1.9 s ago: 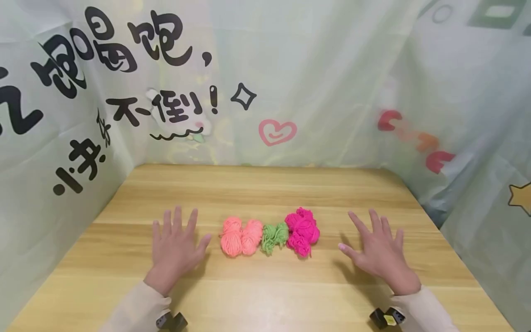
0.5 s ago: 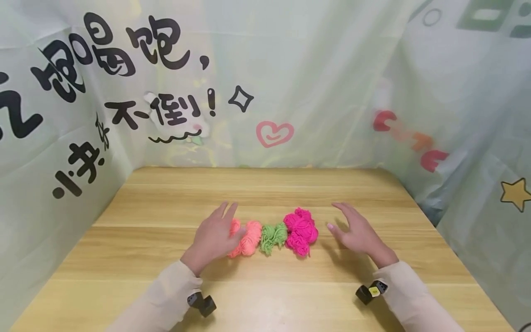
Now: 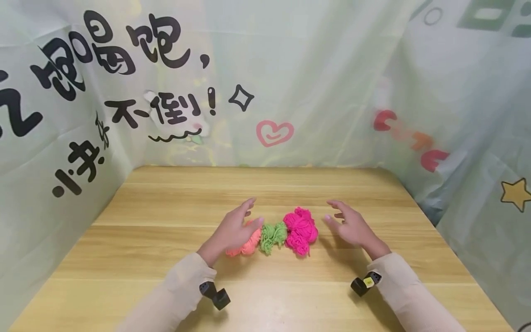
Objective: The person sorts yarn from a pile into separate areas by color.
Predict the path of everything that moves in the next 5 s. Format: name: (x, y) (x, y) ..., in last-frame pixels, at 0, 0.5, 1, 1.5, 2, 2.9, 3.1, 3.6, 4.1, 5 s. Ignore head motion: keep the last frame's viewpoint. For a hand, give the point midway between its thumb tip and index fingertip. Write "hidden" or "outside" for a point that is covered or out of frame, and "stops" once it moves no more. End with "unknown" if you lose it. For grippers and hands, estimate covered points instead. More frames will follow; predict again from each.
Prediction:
small magenta yarn bundle: (303, 212) (303, 212) (303, 212) (303, 212) (303, 212) (304, 213) (304, 213) (305, 211) (305, 208) (307, 202)
left hand: (264, 209) (270, 206) (283, 208) (294, 206) (304, 213) (301, 218) (304, 216) (308, 215) stops
right hand: (332, 209) (326, 207) (320, 207) (316, 207) (310, 211) (310, 218) (309, 217) (310, 215) (311, 214) (310, 207)

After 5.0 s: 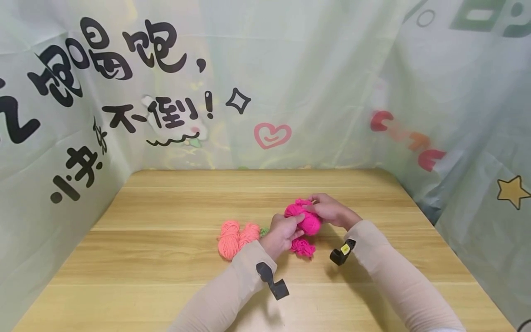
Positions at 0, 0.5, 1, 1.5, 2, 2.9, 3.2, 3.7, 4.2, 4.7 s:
small magenta yarn bundle: (305, 203) (306, 203) (311, 204) (316, 201) (324, 198) (336, 194) (339, 193) (345, 194) (352, 194) (356, 198)
right hand: (308, 209) (309, 207) (313, 204) (319, 200) (326, 197) (339, 193) (342, 193) (348, 192) (354, 193) (359, 197)

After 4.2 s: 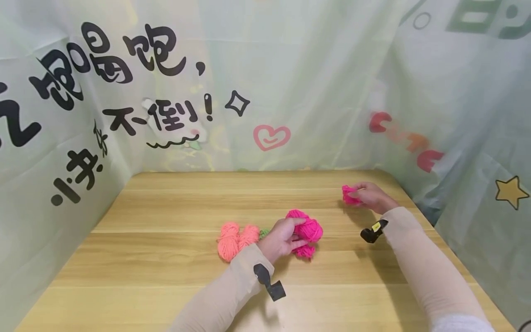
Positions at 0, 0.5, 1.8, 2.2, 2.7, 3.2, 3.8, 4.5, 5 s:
large magenta yarn skein: (305, 226) (306, 226) (310, 215) (313, 211) (319, 210) (323, 204) (333, 203) (338, 203) (341, 207)
left hand: (312, 221) (312, 221) (317, 210) (319, 206) (326, 206) (329, 201) (336, 199) (340, 200) (342, 203)
right hand: (353, 194) (358, 198) (361, 201) stops

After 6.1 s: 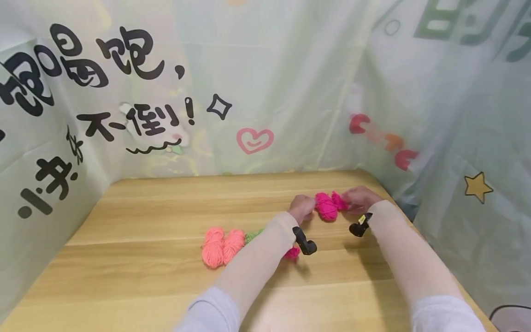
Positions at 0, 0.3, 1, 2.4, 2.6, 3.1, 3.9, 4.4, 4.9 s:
loose magenta yarn bundle: (293, 254) (293, 254) (293, 254) (293, 254) (293, 254) (276, 247) (281, 244) (281, 237) (281, 230)
left hand: (319, 203) (311, 198) (286, 197) (233, 224) (228, 226) (221, 232) (224, 238) stops
right hand: (346, 199) (350, 196) (342, 188) (299, 226) (294, 234) (288, 247) (291, 248) (292, 241) (290, 234)

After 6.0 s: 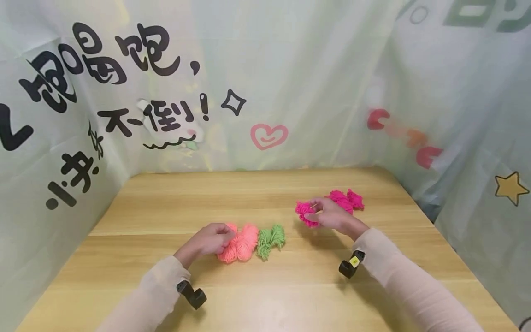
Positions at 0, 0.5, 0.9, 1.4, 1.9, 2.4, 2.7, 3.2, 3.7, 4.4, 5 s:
loose magenta yarn bundle: (308, 214) (311, 208) (314, 205) (318, 202) (321, 200) (323, 202) (324, 206) stops
left hand: (239, 236) (238, 238) (238, 238) (239, 238) (238, 238) (238, 238) (238, 238) (238, 238) (236, 236) (240, 227) (253, 223)
right hand: (311, 211) (314, 207) (317, 203) (323, 200) (328, 200) (331, 200) (332, 203) (334, 205) (335, 200) (330, 192) (322, 195)

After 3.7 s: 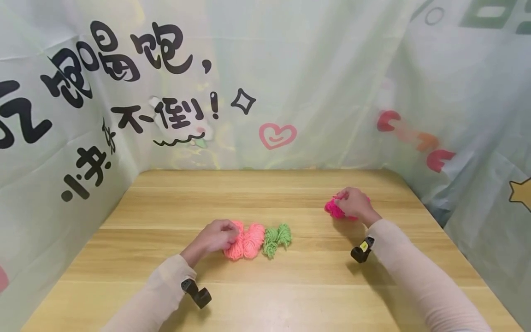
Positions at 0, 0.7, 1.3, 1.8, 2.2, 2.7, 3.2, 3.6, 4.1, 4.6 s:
green yarn bundle: (270, 243) (270, 243) (270, 243) (270, 243) (270, 243) (273, 247) (275, 252) (276, 253) (275, 257) (274, 261)
left hand: (243, 234) (247, 225) (260, 222) (265, 224) (266, 222) (277, 226) (283, 235) (285, 241) (285, 244) (285, 254)
right hand: (342, 201) (338, 193) (329, 195) (316, 207) (306, 215) (296, 219) (292, 230) (293, 235) stops

